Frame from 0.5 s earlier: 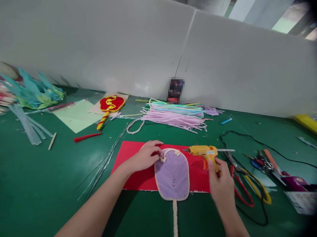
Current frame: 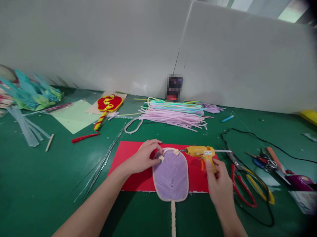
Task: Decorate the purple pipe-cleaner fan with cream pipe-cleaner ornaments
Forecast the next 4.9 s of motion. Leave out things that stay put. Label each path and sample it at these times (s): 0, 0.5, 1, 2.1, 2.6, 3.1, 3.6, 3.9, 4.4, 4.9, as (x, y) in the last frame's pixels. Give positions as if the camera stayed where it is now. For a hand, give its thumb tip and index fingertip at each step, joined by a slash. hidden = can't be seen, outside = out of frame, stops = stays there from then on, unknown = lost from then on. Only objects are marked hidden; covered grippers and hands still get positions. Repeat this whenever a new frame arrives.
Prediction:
yellow hot glue gun: (205, 154) (203, 154) (199, 154) (200, 153) (200, 154) (194, 158) (178, 163) (178, 163) (178, 162) (213, 150)
right hand: (208, 162)/(210, 161) (199, 165)/(207, 159) (192, 167)/(204, 160) (193, 165)/(205, 159) (193, 165)/(206, 160) (195, 171)/(196, 162) (182, 174)/(183, 161) (182, 174)/(183, 159) (182, 174)/(183, 159) (204, 160)/(212, 154)

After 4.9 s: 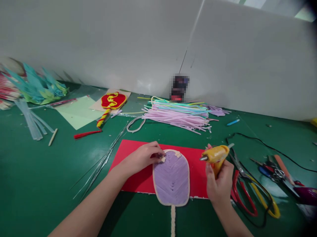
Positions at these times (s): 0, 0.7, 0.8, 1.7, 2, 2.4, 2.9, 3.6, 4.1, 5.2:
yellow hot glue gun: (217, 155) (203, 149) (203, 149) (203, 149) (192, 154) (193, 154) (188, 155) stops
right hand: (207, 165)/(216, 159) (196, 160)/(207, 155) (196, 160)/(207, 155) (196, 160)/(207, 156) (193, 165)/(199, 158) (194, 165)/(199, 158) (191, 165)/(196, 159) (191, 166)/(194, 158) stops

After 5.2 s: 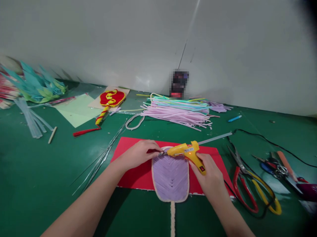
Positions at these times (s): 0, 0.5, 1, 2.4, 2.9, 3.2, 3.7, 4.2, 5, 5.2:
yellow hot glue gun: (188, 151) (195, 148) (200, 146) stops
left hand: (160, 154)/(164, 153) (161, 154)/(164, 154) (163, 156)/(164, 156) (161, 155)/(163, 154) (160, 154)/(162, 153) (160, 154)/(162, 153) (161, 155)/(162, 153) (160, 142)/(163, 146) (158, 139)/(160, 138) (158, 140)/(163, 138)
right hand: (193, 163)/(195, 155) (195, 160)/(200, 154) (197, 159)/(205, 154) stops

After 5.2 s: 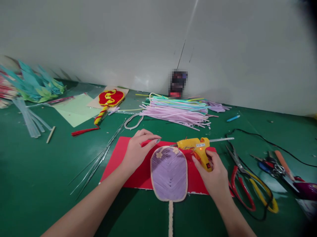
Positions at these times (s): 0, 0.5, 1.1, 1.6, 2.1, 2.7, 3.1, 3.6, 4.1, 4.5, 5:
yellow hot glue gun: (198, 145) (195, 146) (211, 142) (223, 138) (221, 139) (217, 139) stops
left hand: (156, 139)/(161, 138) (165, 151)/(166, 151) (154, 139)/(155, 140) (154, 139)/(156, 140) (155, 139)/(156, 141) (155, 139)/(157, 141) (158, 143)/(160, 144) (162, 149)/(165, 149) (173, 162)/(175, 166) (149, 134)/(150, 136) (150, 136)/(148, 144)
right hand: (194, 158)/(203, 152) (192, 159)/(200, 152) (204, 154)/(215, 148) (221, 144)/(226, 145) (219, 144)/(226, 144) (216, 144)/(221, 142) (198, 140)/(196, 136) (183, 144)/(178, 145) (185, 153)/(178, 140) (186, 145)/(185, 145) (177, 151)/(181, 152)

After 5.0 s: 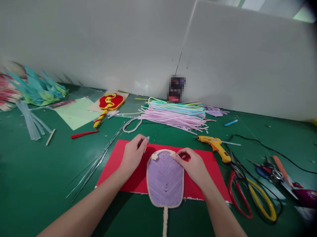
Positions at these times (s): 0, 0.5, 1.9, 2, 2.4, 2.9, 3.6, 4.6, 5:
purple pipe-cleaner fan: (165, 179) (167, 173) (166, 171) (166, 172) (168, 175) (168, 177) (170, 176) (169, 171) (170, 179)
curved cream pipe-cleaner ornament: (163, 151) (167, 145) (167, 144) (167, 144) (168, 146) (169, 147) (170, 147) (170, 144) (172, 151)
left hand: (148, 139)/(146, 147) (155, 143)/(158, 146) (159, 151)/(159, 153) (159, 151)/(159, 153) (161, 152)/(162, 153) (164, 156)/(163, 155) (162, 154)/(162, 157) (160, 151)/(160, 154) (165, 157)/(163, 160)
right hand: (174, 155)/(178, 156) (178, 151)/(180, 148) (177, 151)/(180, 146) (177, 151)/(180, 146) (178, 150)/(177, 146) (177, 151)/(176, 151) (179, 150)/(178, 150) (186, 144)/(178, 149) (179, 148)/(176, 150)

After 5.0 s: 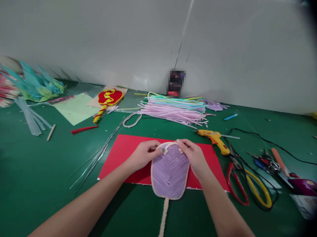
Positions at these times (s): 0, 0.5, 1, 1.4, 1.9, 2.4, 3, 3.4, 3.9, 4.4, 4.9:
right hand: (178, 141)/(175, 143) (178, 143)/(176, 140) (176, 145)/(174, 141) (175, 146)/(174, 141) (176, 145)/(177, 141) (175, 145)/(177, 141) (176, 145)/(177, 142) (180, 141)/(178, 133) (179, 142)/(175, 147) (183, 138)/(180, 151) (176, 145)/(174, 144)

